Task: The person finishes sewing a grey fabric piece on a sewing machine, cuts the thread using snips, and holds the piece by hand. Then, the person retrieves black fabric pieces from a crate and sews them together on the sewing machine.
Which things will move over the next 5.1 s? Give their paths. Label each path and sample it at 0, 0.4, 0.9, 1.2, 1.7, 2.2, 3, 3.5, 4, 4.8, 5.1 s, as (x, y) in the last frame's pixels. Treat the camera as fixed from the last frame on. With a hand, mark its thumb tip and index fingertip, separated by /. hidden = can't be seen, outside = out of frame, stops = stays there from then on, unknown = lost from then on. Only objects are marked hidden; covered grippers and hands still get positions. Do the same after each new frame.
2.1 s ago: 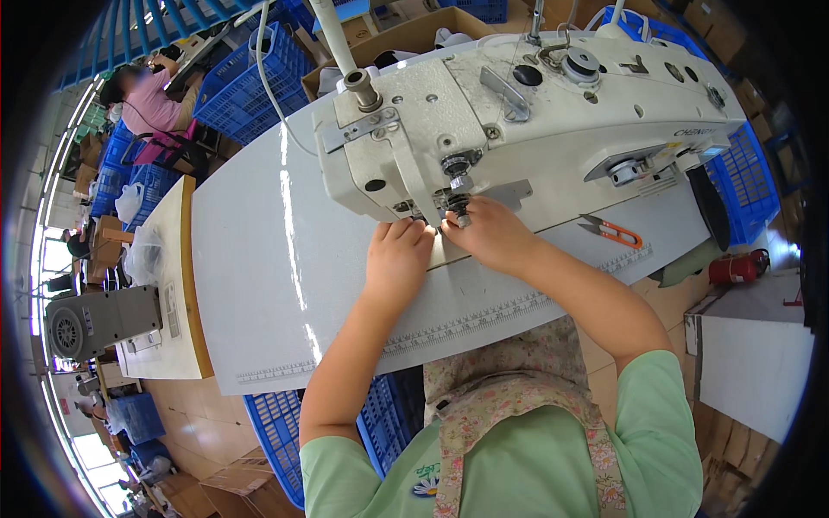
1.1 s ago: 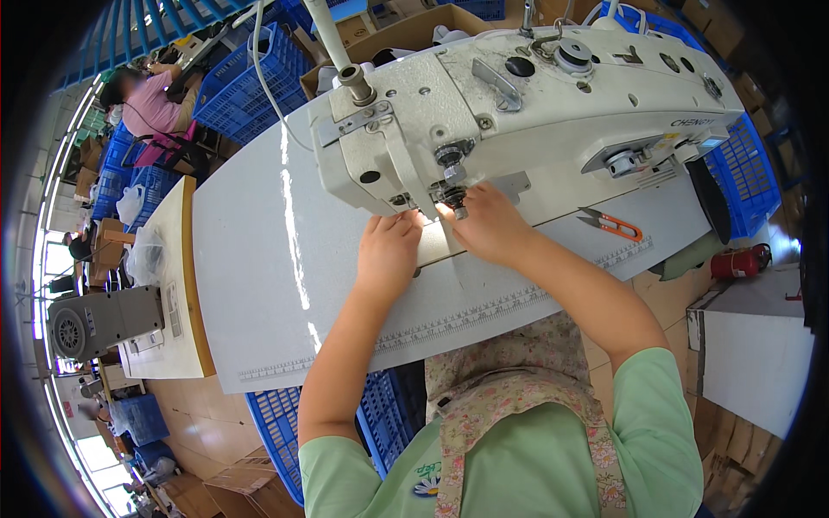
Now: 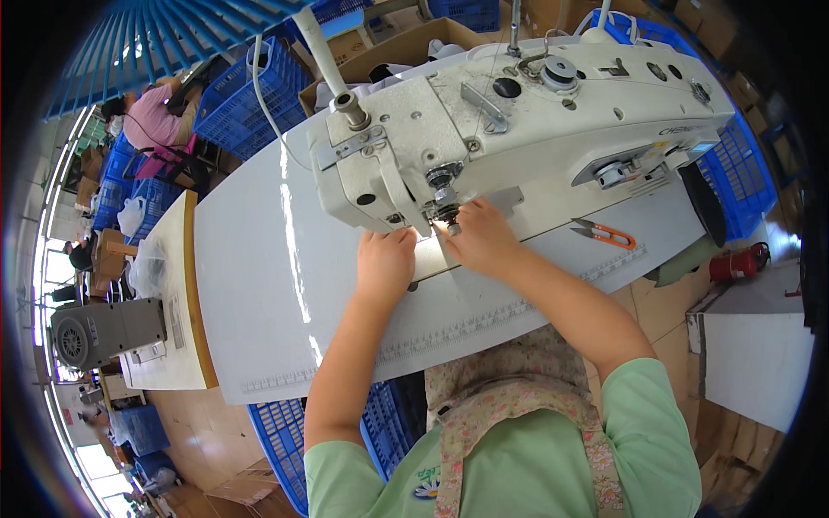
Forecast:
grey sock-shaped fabric piece with black lining: hidden hidden hidden (339, 213) (310, 237) (311, 232) (311, 233) (311, 232) (311, 232) (351, 390) (413, 415)
orange thread snips: (605, 234) (605, 234) (605, 234) (596, 230) (519, 250) (403, 249) (389, 244) (387, 244) (388, 247) (425, 295) (372, 339)
left hand: (408, 244)/(411, 236) (406, 243)/(408, 237) (395, 231)/(398, 221) (391, 235)/(390, 225) (360, 272)/(354, 257) (367, 257)/(358, 242) (368, 258)/(361, 243) (368, 258)/(361, 243) (368, 257)/(360, 241) (299, 395)/(302, 378) (356, 397)/(365, 388)
right hand: (447, 241)/(451, 238) (446, 241)/(449, 237) (544, 243)/(534, 220) (612, 254)/(610, 229) (534, 260)/(528, 249) (420, 259)/(412, 236) (412, 251)/(402, 235) (409, 251)/(401, 237) (413, 258)/(410, 249) (398, 313)/(381, 294) (373, 377)/(350, 346)

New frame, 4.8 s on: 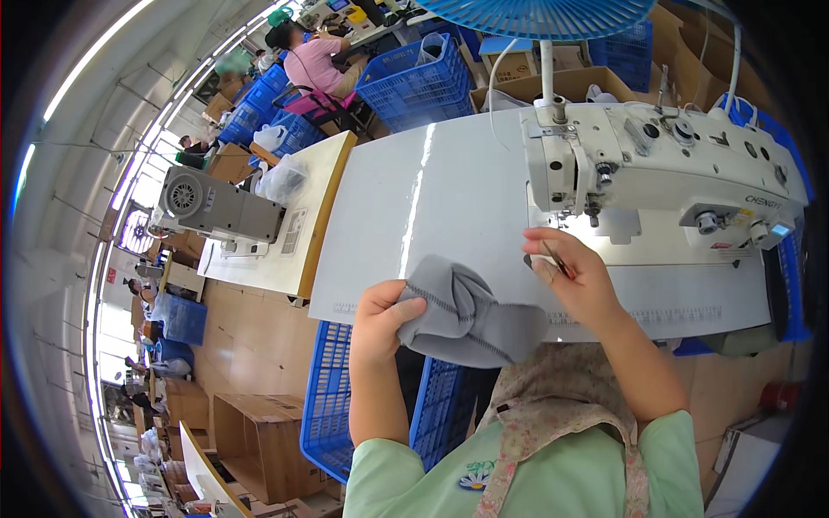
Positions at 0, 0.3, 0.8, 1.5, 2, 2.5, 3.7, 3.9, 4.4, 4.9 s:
grey sock-shaped fabric piece with black lining: (466, 317) (506, 358) (528, 359) (507, 325) (510, 337) (513, 323) (455, 290) (458, 290) (461, 290) (363, 259)
orange thread snips: (557, 260) (512, 277) (557, 277) (593, 298) (606, 305) (600, 294) (453, 382) (452, 384) (454, 382) (574, 274)
left hand: (421, 303)/(428, 292) (469, 323)/(476, 322) (497, 330)/(501, 333) (438, 297)/(459, 286) (412, 326)/(442, 302) (416, 310)/(449, 287) (403, 321)/(425, 300) (406, 321)/(427, 298) (407, 319)/(431, 299) (344, 272)/(356, 251)
right hand: (532, 268)/(525, 248) (498, 304)/(485, 278) (523, 313)/(510, 288) (563, 322)/(563, 303) (576, 325)/(580, 311) (579, 303)/(569, 295) (490, 380)/(465, 367) (490, 382)/(464, 371) (492, 383)/(465, 372) (573, 293)/(574, 270)

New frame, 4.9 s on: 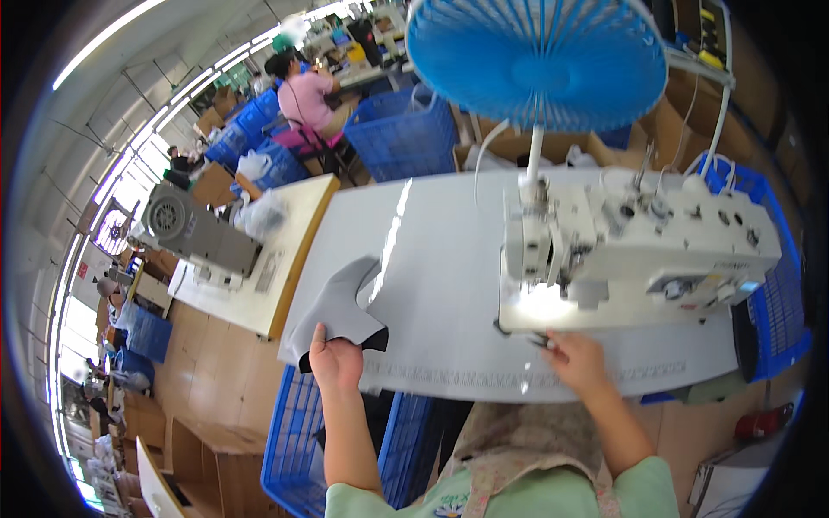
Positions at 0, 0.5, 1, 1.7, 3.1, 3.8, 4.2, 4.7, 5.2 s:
orange thread snips: (543, 341) (543, 350) (554, 348) (480, 385) (657, 343) stops
large black fabric panel: hidden hidden (358, 409) (353, 424) (407, 340) (438, 377) (450, 388) (458, 397) (464, 389)
black sole-shaped fabric piece: hidden hidden hidden hidden hidden (751, 350) (739, 325) (753, 357) (597, 358)
left hand: (320, 322)/(333, 301) (459, 166)/(467, 174) (311, 362)/(320, 366) (363, 424)/(366, 426) (359, 364)/(349, 341) (456, 382)/(455, 349) (477, 388)/(476, 353) (498, 378)/(502, 342) (517, 361)/(518, 323)
right hand: (541, 357)/(543, 336) (537, 362)/(542, 342) (554, 355)/(547, 336) (503, 387)/(486, 370) (568, 368)/(575, 340) (728, 339)/(735, 326) (733, 334)/(742, 326) (763, 373)/(769, 362) (595, 388)/(592, 374)

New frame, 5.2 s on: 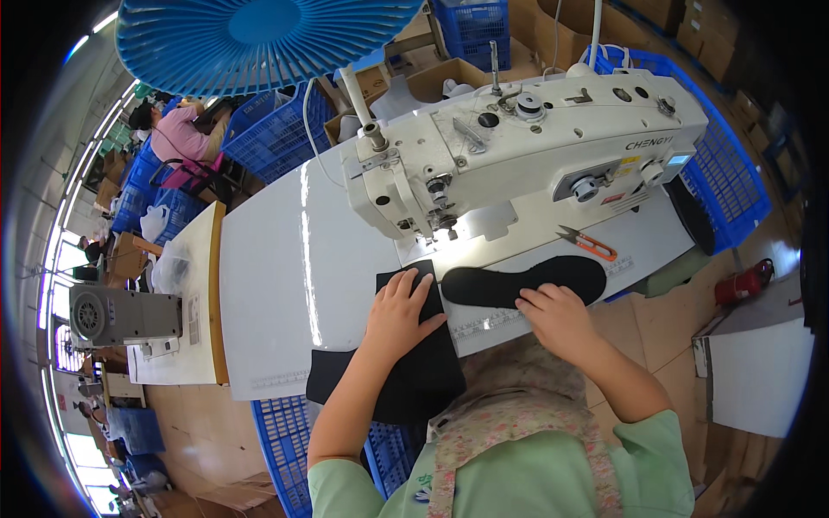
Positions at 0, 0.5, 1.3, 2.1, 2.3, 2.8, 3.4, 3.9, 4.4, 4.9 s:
large black fabric panel: (404, 363) (405, 359) (411, 353) (409, 352) (412, 346) stops
black sole-shaped fabric piece: (523, 284) (515, 290) (526, 256) (522, 250) (523, 247) (523, 244) stops
left hand: (442, 316)/(427, 278) (440, 317)/(444, 281) (435, 298)/(430, 264) (435, 295)/(438, 261) (434, 288)/(437, 256) (434, 281)/(432, 254) stops
right hand: (535, 314)/(525, 302) (551, 266)/(567, 243) (474, 273)/(462, 257) (467, 270)/(451, 262) (464, 264)/(452, 255) (462, 258)/(455, 250) (464, 258)/(456, 249) (595, 227)/(600, 212) (606, 235)/(617, 209) (607, 234)/(616, 210)

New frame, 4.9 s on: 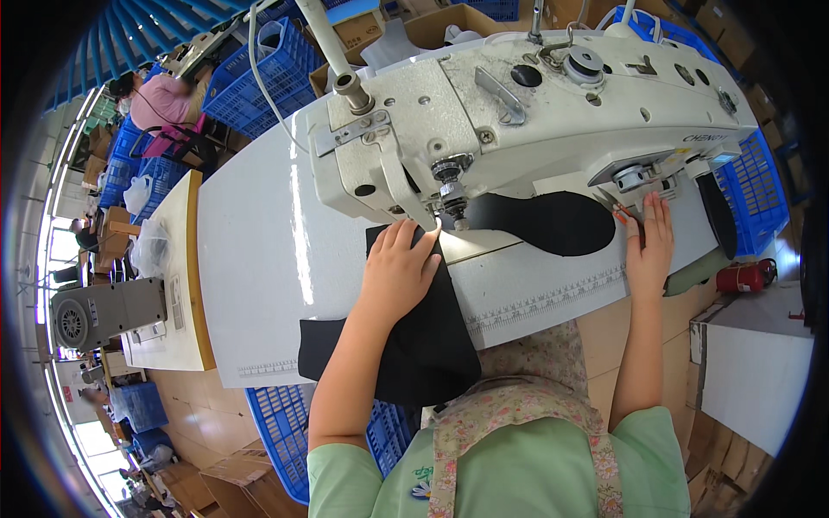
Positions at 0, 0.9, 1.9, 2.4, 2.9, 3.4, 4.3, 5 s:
large black fabric panel: (409, 334) (401, 328) (378, 308) (372, 290) (374, 281) (367, 272) (354, 251) (346, 238)
black sole-shaped fabric piece: (539, 220) (546, 223) (498, 270) (483, 273) (484, 267) (479, 256) (475, 231) (469, 222)
left hand: (436, 258)/(433, 232) (457, 277)/(430, 235) (452, 286)/(440, 245) (455, 326)/(446, 275) (437, 360)/(447, 326) (434, 337)/(444, 309) (418, 299)/(431, 274) (414, 273)/(426, 249)
right hand: (634, 221)/(648, 196) (487, 232)/(477, 223) (476, 262)/(468, 249) (480, 307)/(469, 280) (517, 335)/(498, 316) (505, 313)/(489, 296) (496, 276)/(476, 257) (483, 250)/(465, 232)

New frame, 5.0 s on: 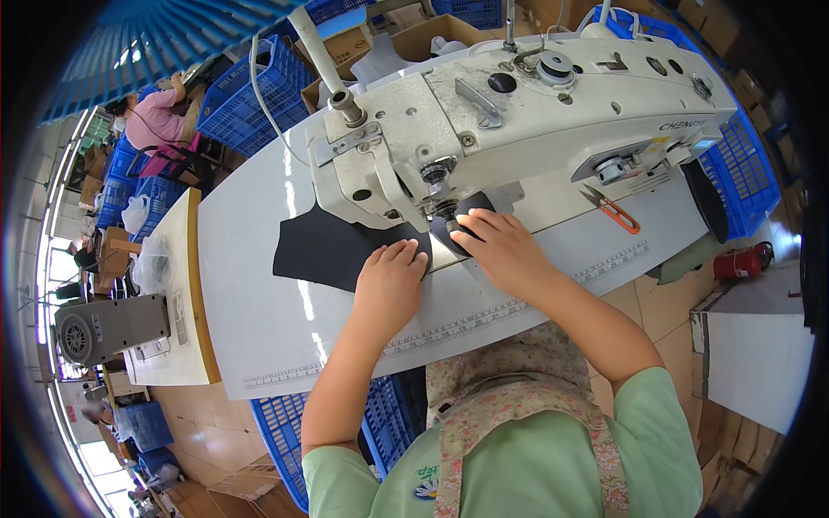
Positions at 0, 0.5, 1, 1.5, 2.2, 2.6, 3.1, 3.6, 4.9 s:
large black fabric panel: (345, 246) (346, 244) (339, 241) (333, 239) (326, 237) (328, 244) (335, 249) (332, 243) (331, 253)
black sole-shaped fabric piece: (462, 225) (461, 230) (456, 227) (448, 229) (446, 225) (444, 224) hidden hidden hidden
left hand: (411, 277)/(422, 254) (391, 290)/(414, 281) (398, 282)/(418, 278) (406, 270)/(424, 263) (414, 257)/(421, 246) (417, 257)/(419, 250) (420, 256)/(419, 253) (417, 250)/(417, 244) (417, 251)/(418, 241)
right hand: (477, 251)/(459, 235) (489, 247)/(470, 245) (479, 250)/(461, 239) (465, 244)/(450, 230) (464, 240)/(452, 227) (464, 240)/(453, 229) (456, 244)/(452, 235) (453, 244)/(451, 238) (445, 239)/(442, 231)

